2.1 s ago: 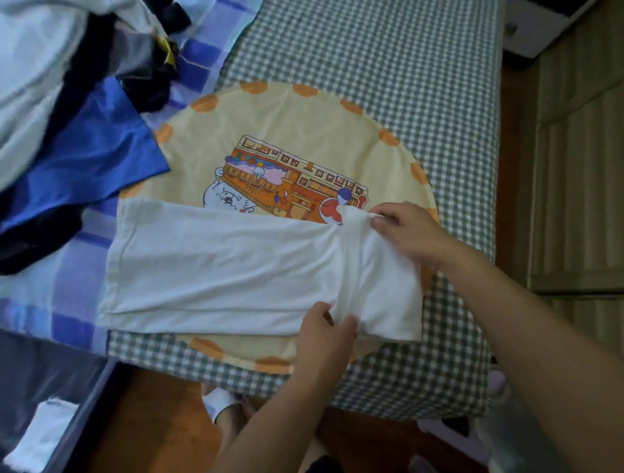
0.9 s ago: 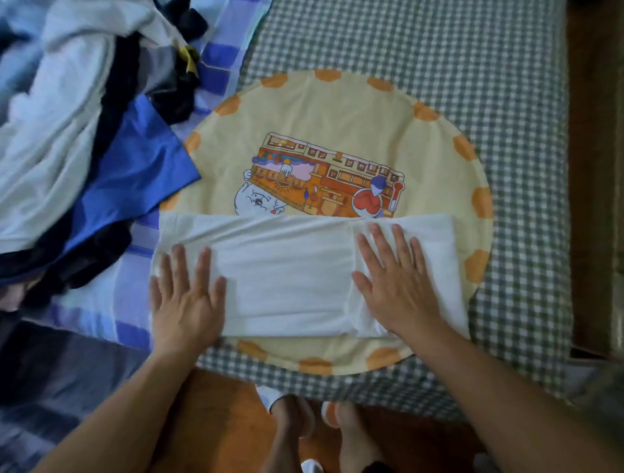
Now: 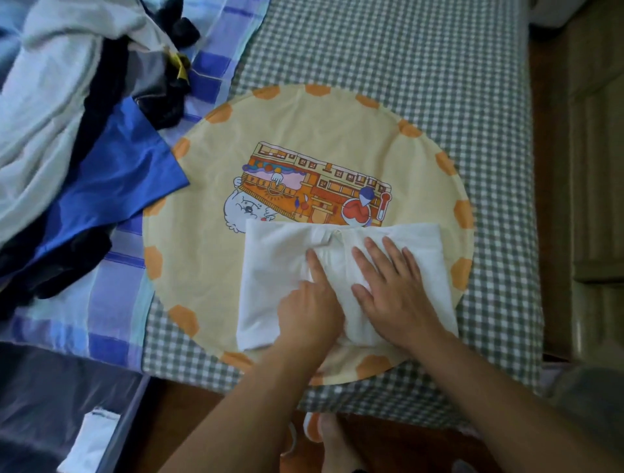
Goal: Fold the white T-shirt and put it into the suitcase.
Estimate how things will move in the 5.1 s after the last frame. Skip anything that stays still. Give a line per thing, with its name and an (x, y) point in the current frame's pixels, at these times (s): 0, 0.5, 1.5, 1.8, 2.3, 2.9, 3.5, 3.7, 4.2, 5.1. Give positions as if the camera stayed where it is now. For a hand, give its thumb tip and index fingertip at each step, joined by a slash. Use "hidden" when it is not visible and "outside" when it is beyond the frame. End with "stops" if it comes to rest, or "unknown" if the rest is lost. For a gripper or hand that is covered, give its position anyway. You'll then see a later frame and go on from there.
plain white T-shirt: (343, 283) (345, 280) (297, 279) (302, 281) (298, 283) (306, 289) (303, 326) (189, 411) (105, 426) (130, 417)
left hand: (329, 293)/(304, 246) (332, 268)/(323, 231) (247, 274)/(231, 254) (250, 288)/(252, 276) (280, 305)/(243, 286) (303, 296)/(270, 271) (208, 358)/(210, 345) outside outside (74, 440)/(50, 428)
right hand: (356, 280)/(360, 247) (416, 278)/(437, 251) (297, 242)/(299, 215) (280, 224)/(292, 218) (273, 248)/(266, 213) (317, 285)/(318, 251) (280, 320)/(285, 318) (137, 420)/(140, 404) (67, 421)/(74, 418) (106, 418)/(105, 417)

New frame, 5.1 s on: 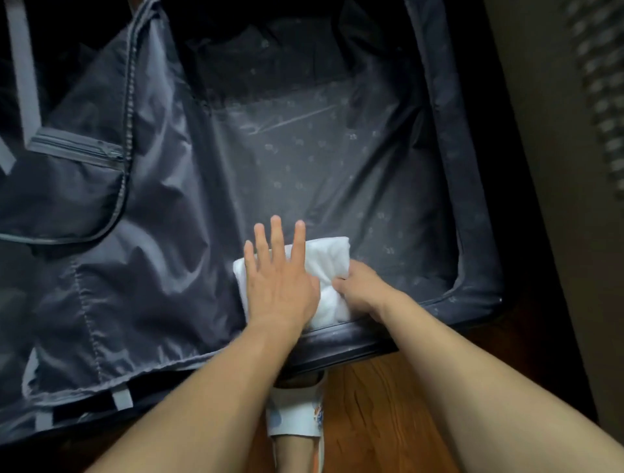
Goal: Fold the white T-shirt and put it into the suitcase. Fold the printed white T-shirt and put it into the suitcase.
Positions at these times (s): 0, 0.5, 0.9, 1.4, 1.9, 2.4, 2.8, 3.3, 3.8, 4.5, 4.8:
plain white T-shirt: (307, 278) (291, 279) (291, 277) (306, 273) (306, 273) (306, 273) hidden hidden hidden hidden hidden
left hand: (303, 270)/(296, 220) (285, 310)/(263, 272) (318, 335)/(312, 314) unknown
right hand: (337, 282)/(324, 271) (314, 294)/(319, 255) (383, 351)/(373, 296) unknown

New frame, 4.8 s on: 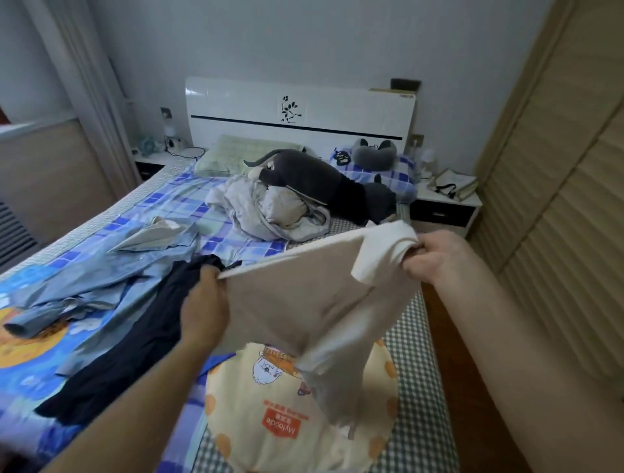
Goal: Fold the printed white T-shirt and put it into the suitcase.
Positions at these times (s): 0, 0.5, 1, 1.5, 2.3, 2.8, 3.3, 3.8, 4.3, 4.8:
white T-shirt printed with faces: (327, 307) (289, 284) (309, 369) (312, 368) (325, 342) (326, 360) (305, 375) (324, 138) (267, 294) (252, 344)
left hand: (215, 280)/(217, 282) (161, 251)/(152, 248) (306, 326)/(295, 309) (319, 339)/(313, 327) (255, 348)/(266, 345) (198, 389)/(202, 374) (196, 349)/(203, 339) (192, 39)/(187, 15) (159, 312)/(171, 305) (124, 404)/(144, 386)
right hand: (407, 241)/(391, 232) (389, 218)/(376, 219) (302, 330)/(298, 327) (321, 314)/(318, 333) (405, 259)/(390, 262) (466, 387)/(461, 374) (426, 423)/(427, 417) (543, 95)/(556, 82) (396, 362)/(392, 345) (379, 470)/(369, 441)

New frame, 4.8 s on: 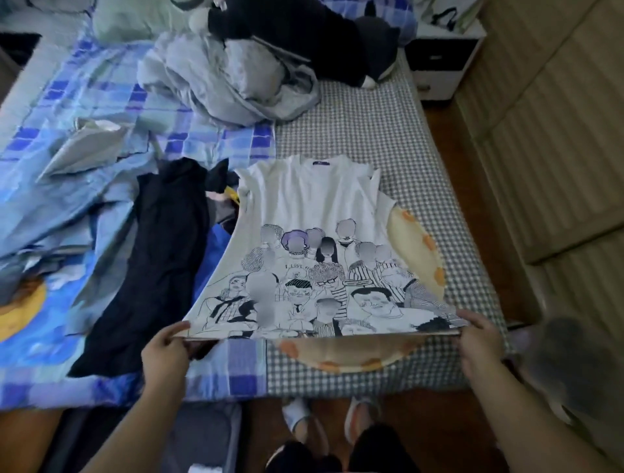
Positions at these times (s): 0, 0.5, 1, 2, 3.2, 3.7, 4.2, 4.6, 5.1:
white T-shirt printed with faces: (312, 258) (311, 278) (368, 117) (315, 254) (307, 262) (332, 247) (320, 257) (316, 265) (323, 264)
left hand: (180, 352)/(192, 329) (178, 360)/(178, 361) outside (187, 278)/(191, 279) (425, 288)/(424, 287) (426, 260)/(427, 255) (401, 313)/(390, 313) (345, 388)/(328, 410) (357, 403)/(357, 398)
right hand: (463, 337)/(450, 317) (444, 380)/(435, 373) outside (399, 352)/(402, 345) (426, 221)/(426, 216) (436, 212)/(438, 217) (446, 236)/(446, 241) (455, 227)/(448, 233) (452, 242)/(453, 240)

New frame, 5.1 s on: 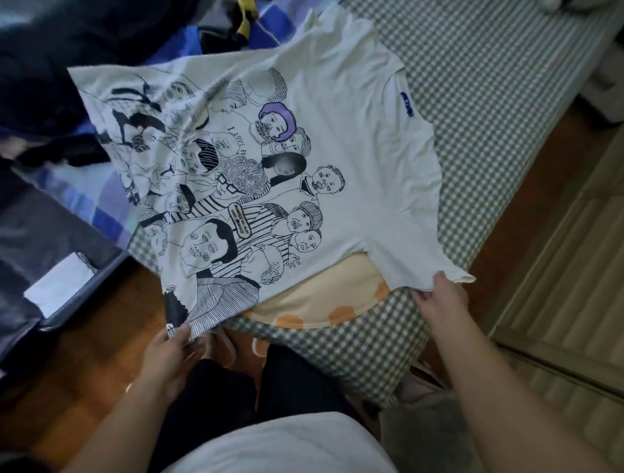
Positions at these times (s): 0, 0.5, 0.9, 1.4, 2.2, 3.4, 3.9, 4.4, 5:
white T-shirt printed with faces: (273, 176) (276, 190) (260, 146) (267, 150) (317, 189) (295, 185) (317, 177) (326, 176) (312, 189)
left hand: (189, 329)/(192, 326) (153, 335)/(142, 322) (102, 222)/(110, 219) (189, 258)/(191, 258) (194, 258)/(186, 233) (243, 259)/(239, 243) (370, 177)/(356, 166) (348, 169)/(340, 153) (317, 264)/(318, 255)
right hand: (432, 270)/(438, 269) (465, 253)/(460, 251) (419, 112)/(411, 112) (409, 181)/(409, 183) (352, 228)/(343, 219) (369, 210)/(372, 198) (428, 206)/(432, 203) (443, 169)/(450, 161) (457, 229)/(460, 216)

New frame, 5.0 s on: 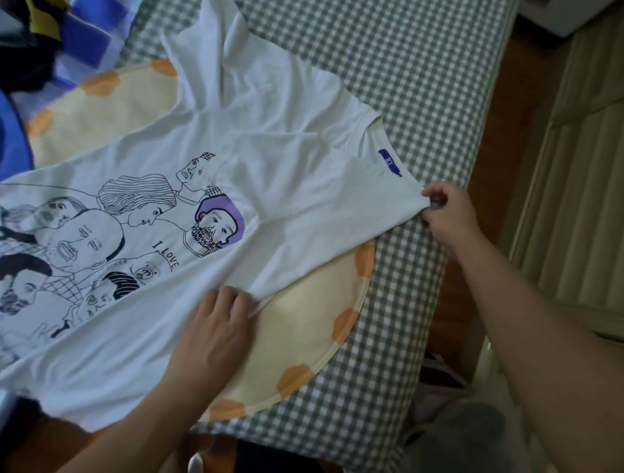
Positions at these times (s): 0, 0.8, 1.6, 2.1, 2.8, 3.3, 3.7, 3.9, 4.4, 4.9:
white T-shirt printed with faces: (210, 219) (220, 222) (213, 212) (224, 217) (218, 211) (220, 217) (225, 219) (230, 220) (221, 223) (213, 222)
left hand: (242, 321)/(242, 307) (186, 277)/(177, 282) (230, 131)/(225, 134) (236, 246)/(239, 221) (243, 215)/(237, 203) (280, 321)/(275, 321) (271, 328)/(275, 323) (280, 323)/(279, 323) (186, 271)/(179, 284) (137, 301)/(124, 314)
right hand: (420, 213)/(418, 197) (310, 161)/(312, 136) (319, 125)/(324, 111) (386, 175)/(375, 154) (391, 145)/(396, 133) (461, 177)/(456, 168) (443, 183)/(435, 184) (453, 170)/(465, 168) (338, 145)/(343, 135) (283, 202)/(289, 178)

